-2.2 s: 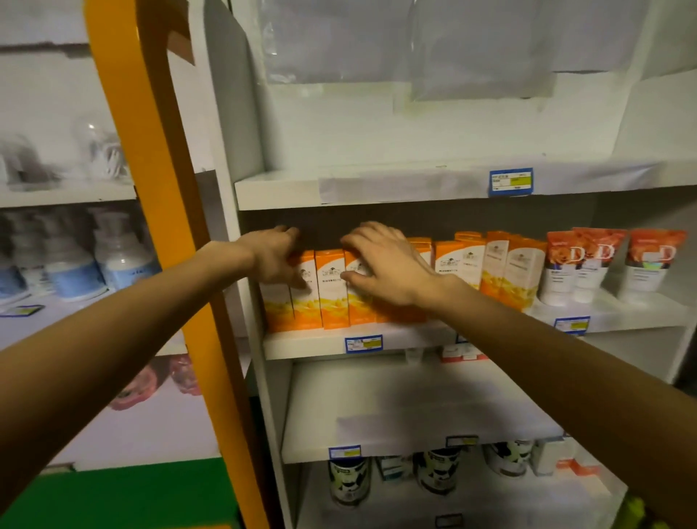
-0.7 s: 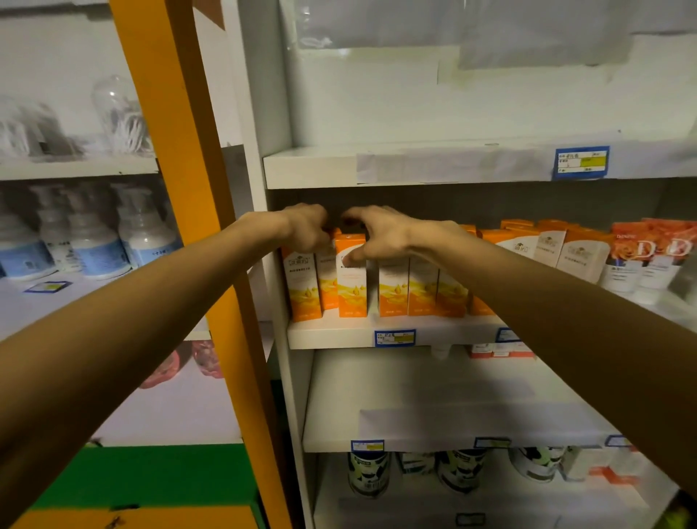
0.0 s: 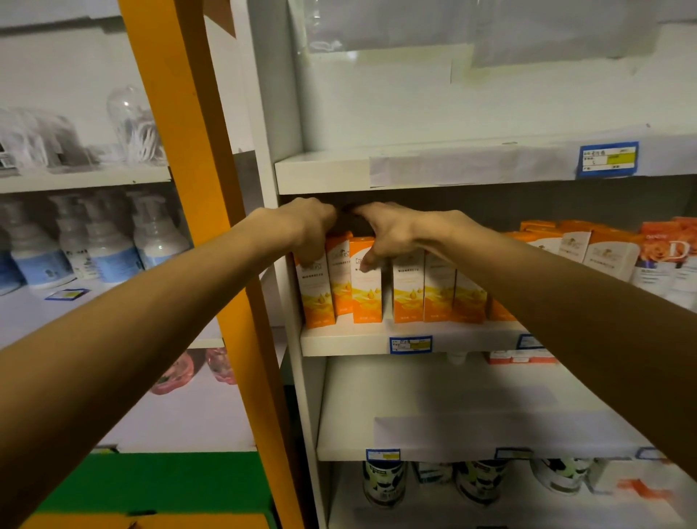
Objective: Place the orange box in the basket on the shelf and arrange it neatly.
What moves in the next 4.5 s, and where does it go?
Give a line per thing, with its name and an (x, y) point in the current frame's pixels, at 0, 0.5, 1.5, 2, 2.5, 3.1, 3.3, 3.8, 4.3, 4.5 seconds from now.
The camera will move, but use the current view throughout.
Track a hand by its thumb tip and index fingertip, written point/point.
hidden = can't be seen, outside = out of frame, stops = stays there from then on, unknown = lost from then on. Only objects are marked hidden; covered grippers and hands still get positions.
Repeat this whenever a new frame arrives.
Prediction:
orange and white box: (315, 288) (315, 289) (333, 280) (336, 289) (332, 265) (327, 268) (326, 270) (328, 273) stops
orange and white box: (340, 276) (342, 275) (355, 264) (355, 264) (355, 264) (351, 262) (352, 262) (347, 264) (334, 240) (334, 240)
left hand: (317, 259)/(333, 228) (315, 256)/(325, 243) (326, 251)/(335, 232) (353, 251)/(337, 218) (351, 260)/(313, 239) (345, 270)/(318, 255) (349, 281)/(320, 270) (349, 289)/(323, 280) (352, 297)/(325, 287) (351, 297)/(326, 286)
right hand: (360, 267)/(346, 214) (354, 265)/(346, 223) (373, 262)/(378, 232) (376, 255)/(381, 232) (369, 237)/(378, 224) (347, 230)/(364, 232) (348, 229)/(362, 231) (343, 230)/(350, 228) (375, 254)/(377, 236) (363, 253)/(365, 233)

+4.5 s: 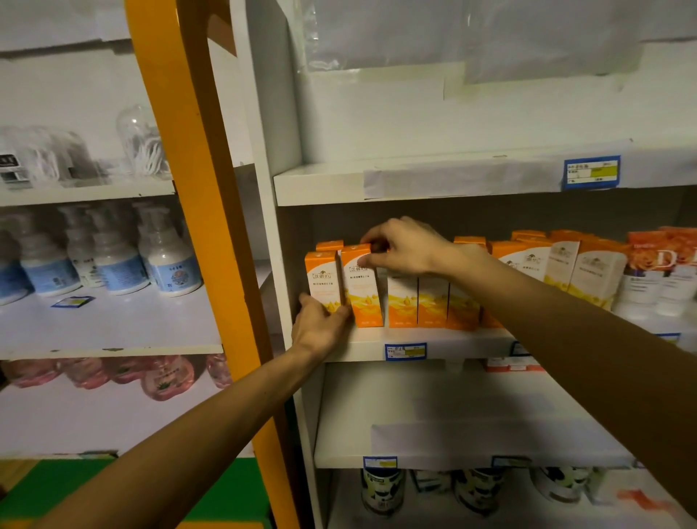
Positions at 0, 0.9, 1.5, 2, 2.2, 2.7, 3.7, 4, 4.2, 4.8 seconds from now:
orange and white box: (402, 291) (402, 291) (401, 286) (376, 266) (373, 255) (361, 244) stops
orange and white box: (432, 293) (432, 293) (432, 293) (432, 293) (432, 293) (432, 293) (432, 286) (409, 280) (395, 280) (389, 280)
left hand: (347, 305)/(323, 294) (345, 316)/(323, 300) (350, 286)/(329, 281) (345, 293)/(331, 283) (344, 294)/(330, 283) (346, 297)/(332, 289) (353, 307)/(330, 288) stops
right hand: (359, 261)/(361, 242) (360, 266)/(366, 235) (390, 262)/(388, 238) (365, 243)/(364, 233) (366, 244)/(363, 246) (357, 267)/(363, 241) (415, 268)/(425, 246) (399, 259)/(401, 241) (384, 253)/(384, 242) (416, 252)/(423, 221)

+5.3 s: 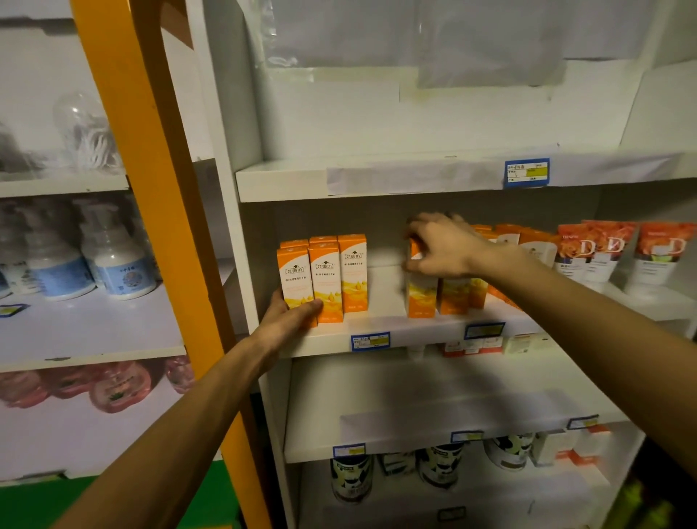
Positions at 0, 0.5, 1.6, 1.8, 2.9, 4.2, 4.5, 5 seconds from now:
orange and white box: (296, 282) (296, 283) (296, 282) (295, 281) (299, 283) hidden hidden (289, 322)
orange and white box: (327, 282) (327, 282) (327, 282) (327, 282) (324, 284) (311, 286) stops
orange and white box: (323, 239) (323, 239) (323, 239) (323, 239) (316, 240) (309, 241) stops
orange and white box: (354, 274) (354, 274) (354, 274) (350, 237) (344, 238) (330, 239) stops
orange and white box: (421, 282) (381, 278) (358, 282) (357, 281) (351, 281) (335, 286) stops
left hand: (319, 303)/(301, 288) (319, 303)/(299, 288) (318, 297)/(301, 288) (313, 288)/(298, 285) (313, 249)/(284, 213) (317, 281)/(302, 239) (314, 282)/(301, 233) (315, 292)/(298, 238)
right hand: (403, 262)/(407, 234) (373, 260)/(372, 235) (353, 264)/(378, 235) (359, 271)/(356, 259) (354, 281)/(353, 269) (338, 290)/(337, 278) (333, 295)/(336, 284) (357, 300)/(372, 283)

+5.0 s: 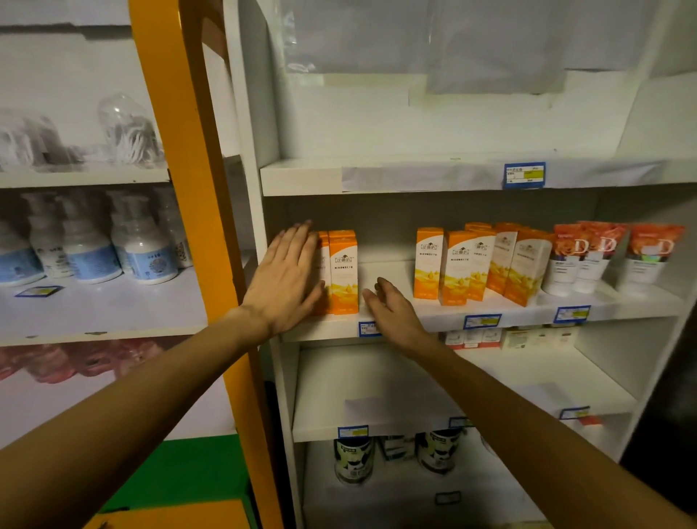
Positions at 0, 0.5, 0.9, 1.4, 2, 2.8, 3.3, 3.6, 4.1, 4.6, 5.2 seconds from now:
orange and white box: (304, 305) (287, 278) stops
left hand: (328, 280)/(313, 230) (317, 315)/(309, 281) (313, 347)/(313, 315) (317, 350)/(317, 316) (325, 351)/(319, 316) (311, 343)/(311, 339) (310, 345)/(311, 340) (311, 346)/(313, 340) (312, 343)/(313, 338) (323, 330)/(311, 301) (323, 325)/(310, 298)
right hand: (365, 288)/(379, 274) (364, 312)/(375, 293) (353, 301)/(367, 285) (351, 302)/(361, 292) (352, 257)/(369, 237) (322, 293)/(333, 269) (322, 294)/(331, 271) (321, 295)/(334, 269) (324, 295)/(332, 272) (324, 284)/(330, 265) (320, 285)/(329, 261)

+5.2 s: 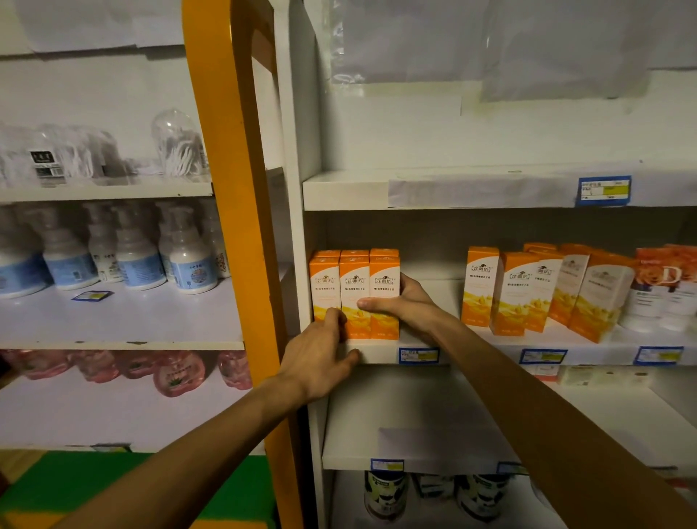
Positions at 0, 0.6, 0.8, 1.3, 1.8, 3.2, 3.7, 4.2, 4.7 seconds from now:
orange and white box: (479, 287) (479, 287) (479, 287) (479, 287) (482, 286) (460, 285) (460, 287) (452, 286) (427, 285)
orange and white box: (512, 294) (512, 294) (512, 294) (515, 293) (512, 294) (487, 295) (488, 293) (470, 294) (447, 294)
left hand: (361, 349)/(348, 318) (396, 360)/(398, 341) (430, 373)/(433, 346) (468, 331)/(450, 298) (477, 304)/(465, 292) (454, 326)/(436, 295) (441, 383)/(439, 345) (390, 391)/(385, 345) (388, 384)/(384, 359)
right hand: (359, 305)/(368, 279) (437, 317)/(446, 290) (476, 329)/(478, 323) (502, 317)/(530, 321) (499, 319)/(527, 311) (491, 319)/(499, 298) (477, 318)/(484, 297) (463, 312)/(467, 293) (441, 307)/(445, 294)

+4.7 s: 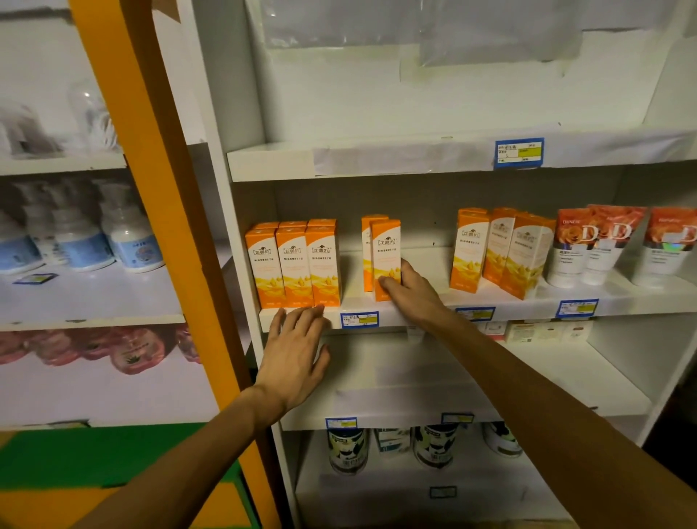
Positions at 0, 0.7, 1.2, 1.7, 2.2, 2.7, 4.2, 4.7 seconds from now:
orange and white box: (368, 253) (345, 254) (351, 221) (350, 220) (351, 219) (350, 220) hidden hidden
orange and white box: (387, 261) (360, 263) (353, 265) (351, 263) (351, 263) (351, 264) (350, 272) (349, 273)
left hand: (328, 347)/(326, 324) (324, 355)/(321, 334) (322, 362)/(323, 338) (322, 364)/(323, 342) (316, 362)/(315, 349) (316, 362)/(315, 351) (317, 372)/(319, 354) (317, 370)/(320, 349)
right hand: (379, 273)/(387, 261) (359, 272)/(362, 269) (355, 269)/(358, 273) (340, 246)/(372, 233) (325, 277)/(351, 238) (333, 244)/(370, 203) (320, 237)/(328, 215) (324, 229)/(330, 204)

